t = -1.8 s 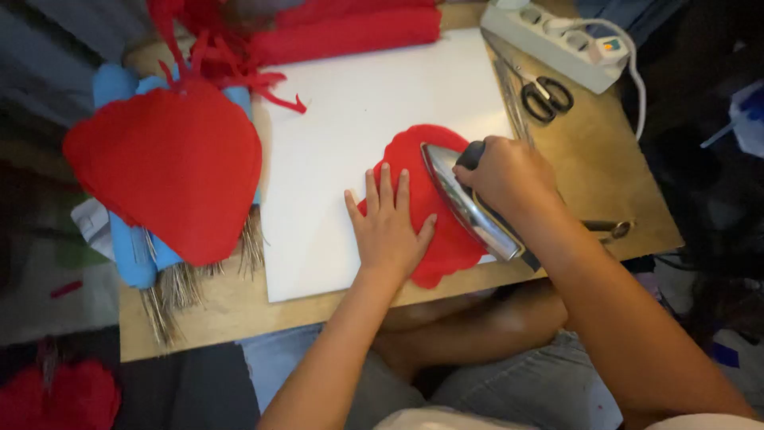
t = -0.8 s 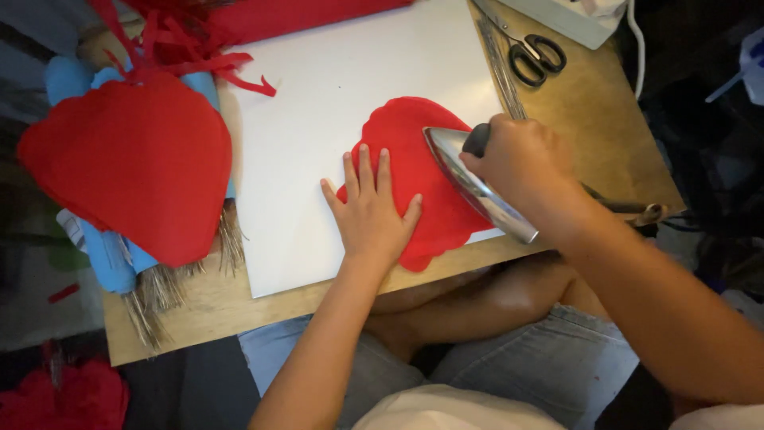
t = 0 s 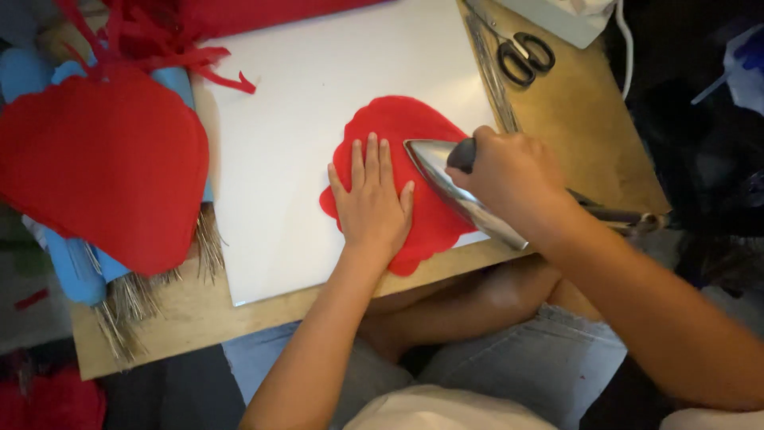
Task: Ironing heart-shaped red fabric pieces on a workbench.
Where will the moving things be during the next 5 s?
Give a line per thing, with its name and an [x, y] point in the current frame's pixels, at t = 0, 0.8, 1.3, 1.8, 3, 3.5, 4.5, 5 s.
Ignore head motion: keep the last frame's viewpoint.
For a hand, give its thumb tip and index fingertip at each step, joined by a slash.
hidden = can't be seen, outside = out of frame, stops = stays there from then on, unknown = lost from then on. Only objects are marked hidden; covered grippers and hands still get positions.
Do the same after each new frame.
clothes iron with black handle: [470, 191] [500, 210] [505, 214] [475, 197] [503, 173] [428, 163] [442, 176] [599, 137]
red heart-shaped fabric piece: [399, 184] [399, 184] [399, 184] [399, 184] [399, 184] [399, 184] [399, 184] [415, 183]
left hand: [410, 184]/[383, 143] [413, 183]/[389, 144] [431, 198]/[385, 144] [442, 222]/[380, 142] [443, 217]/[374, 138] [417, 225]/[360, 149] [420, 229]/[362, 151] [387, 164]/[383, 124]
right hand: [449, 172]/[485, 154] [480, 202]/[514, 179] [485, 205]/[516, 191] [457, 186]/[490, 178] [482, 151]/[519, 142] [404, 139]/[438, 123] [416, 150]/[448, 136] [578, 103]/[628, 100]

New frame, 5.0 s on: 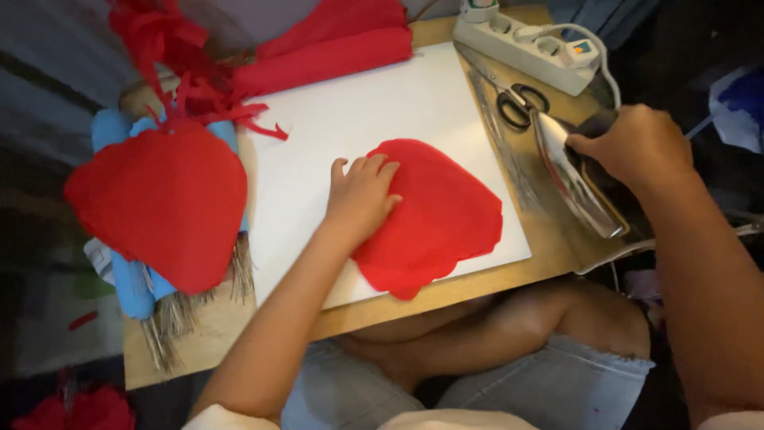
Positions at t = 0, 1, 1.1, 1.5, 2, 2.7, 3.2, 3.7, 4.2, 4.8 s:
clothes iron with black handle: [587, 173] [592, 180] [591, 180] [530, 189] [433, 213] [553, 163] [585, 176] [576, 174] [524, 163] [618, 166]
red heart-shaped fabric piece: [424, 215] [425, 175] [429, 192] [417, 206] [417, 206] [417, 206] [425, 206] [393, 197] [399, 204] [510, 151]
left hand: [398, 198]/[394, 163] [436, 212]/[431, 235] [425, 241]/[432, 250] [412, 246]/[396, 197] [406, 260]/[375, 212] [402, 224]/[380, 180] [389, 155]/[389, 142] [331, 163]/[326, 161] [341, 184]/[332, 161] [460, 110]/[450, 75]
right hand: [565, 144]/[611, 140] [571, 151]/[601, 149] [572, 149]/[606, 152] [502, 168]/[533, 165] [411, 191]/[437, 175] [529, 135]/[572, 129] [564, 145]/[598, 148] [552, 141]/[589, 141] [504, 130]/[549, 125] [611, 122]/[656, 132]

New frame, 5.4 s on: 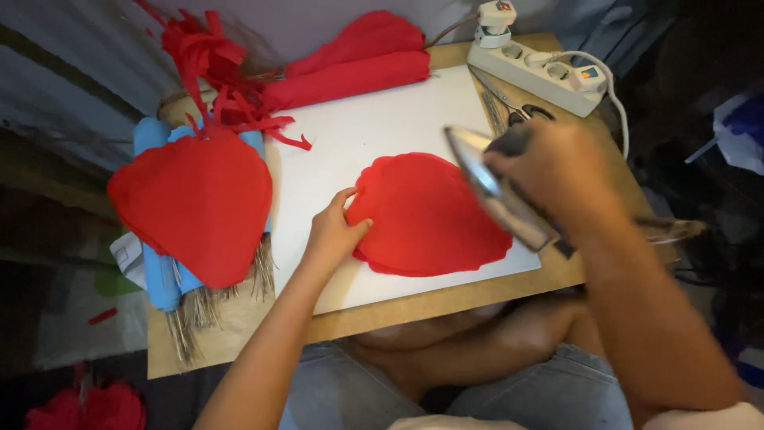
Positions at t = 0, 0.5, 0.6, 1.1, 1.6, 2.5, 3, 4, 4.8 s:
clothes iron with black handle: [506, 185] [444, 216] [442, 214] [435, 199] [439, 202] [524, 218] [624, 194] [610, 193] [610, 193]
left hand: [371, 225]/[355, 191] [388, 232]/[369, 196] [389, 233]/[386, 204] [411, 230]/[395, 196] [415, 234]/[393, 199] [417, 238]/[396, 203] [475, 239]/[452, 191] [437, 296]/[452, 283] [443, 281]/[464, 298]
right hand: [482, 162]/[512, 147] [420, 190]/[450, 181] [420, 188]/[449, 179] [415, 172]/[439, 161] [419, 176]/[445, 165] [494, 199]/[514, 190] [602, 158]/[642, 158] [466, 228]/[483, 237] [505, 252]/[499, 262]

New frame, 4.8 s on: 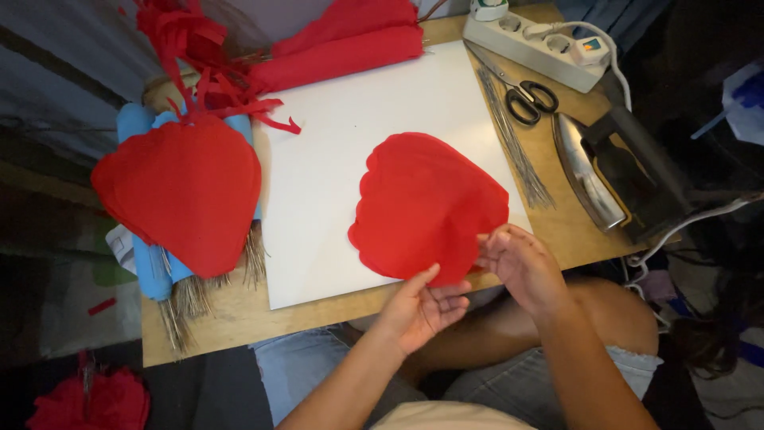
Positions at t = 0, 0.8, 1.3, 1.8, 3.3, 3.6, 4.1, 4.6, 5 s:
clothes iron with black handle: [611, 173] [611, 173] [611, 173] [611, 173] [611, 173] [611, 173] [611, 173] [606, 168] [519, 180]
red heart-shaped fabric piece: [427, 208] [196, 155] [192, 194] [182, 192] stops
red heart-shaped fabric piece: hidden [432, 211] [432, 208] [429, 214] [425, 198] [430, 200] [427, 190] [418, 190] [418, 190]
left hand: [435, 265]/[457, 282] [155, 200]/[158, 201] [186, 261]/[184, 310] [379, 241]/[347, 204] [357, 219]/[338, 187] [367, 231]/[357, 187] [375, 201]/[369, 171] [457, 208]/[428, 166] [399, 210]/[366, 174]
right hand: [499, 234]/[493, 244] [486, 235]/[475, 220] [506, 216]/[503, 213] [466, 238]/[477, 212] [469, 187]/[478, 133] [464, 178]/[461, 134] [463, 167]/[469, 127] [583, 129]/[633, 120] [499, 148]/[529, 137]

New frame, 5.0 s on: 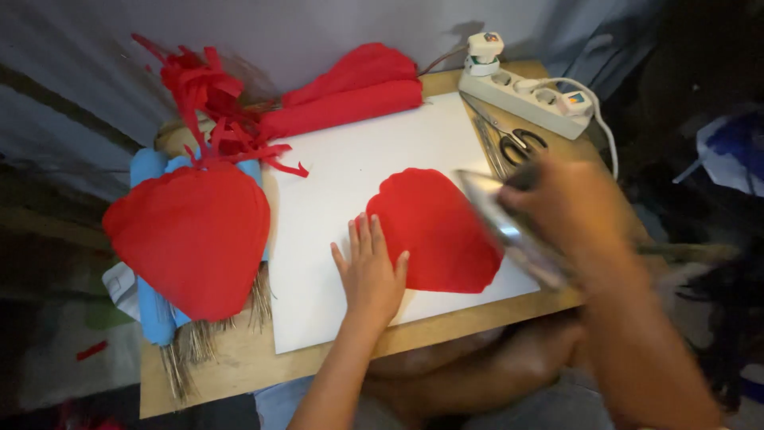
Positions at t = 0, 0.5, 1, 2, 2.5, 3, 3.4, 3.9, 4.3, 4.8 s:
clothes iron with black handle: [519, 225] [438, 226] [447, 220] [492, 229] [438, 250] [437, 257] [470, 298] [620, 224] [602, 223] [611, 227]
left hand: [405, 252]/[373, 218] [419, 253]/[385, 220] [418, 254]/[384, 220] [406, 248]/[379, 214] [345, 193]/[351, 166] [411, 160]/[407, 175] [398, 185]/[405, 182] [451, 288]/[433, 232] [426, 278]/[434, 270] [406, 243]/[420, 228]
right hand: [501, 196]/[527, 186] [415, 197]/[442, 185] [424, 184]/[449, 176] [470, 202]/[508, 185] [416, 231]/[442, 213] [413, 248]/[439, 227] [441, 307]/[461, 273] [592, 188]/[635, 192] [576, 185]/[620, 186] [463, 240]/[463, 226]

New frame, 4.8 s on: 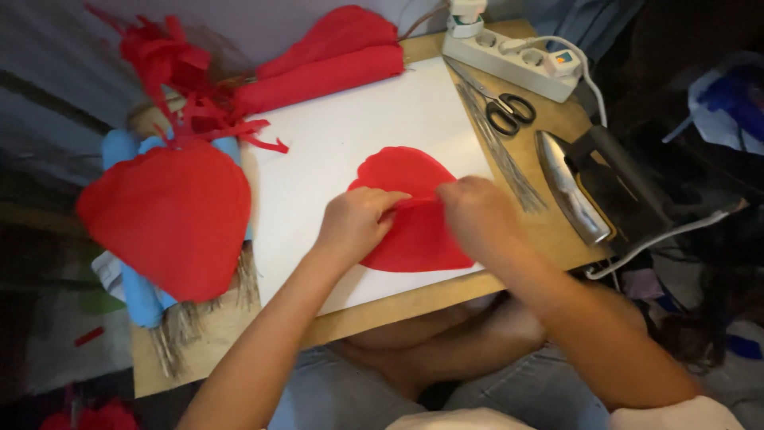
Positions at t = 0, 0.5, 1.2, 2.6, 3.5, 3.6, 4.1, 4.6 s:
clothes iron with black handle: [594, 186] [594, 186] [594, 186] [415, 224] [466, 193] [445, 207] [433, 191] [459, 169]
left hand: [390, 215]/[403, 199] [370, 150]/[365, 137] [377, 198]/[367, 163] [393, 281]/[383, 259] [392, 234]/[376, 196] [396, 214]/[365, 176] [426, 220]/[390, 186] [411, 216]/[379, 179]
right hand: [448, 209]/[447, 195] [468, 212]/[469, 200] [579, 148]/[626, 130] [383, 204]/[418, 195] [444, 155]/[474, 143] [420, 173]/[456, 166] [409, 162]/[446, 156] [434, 134]/[467, 125]

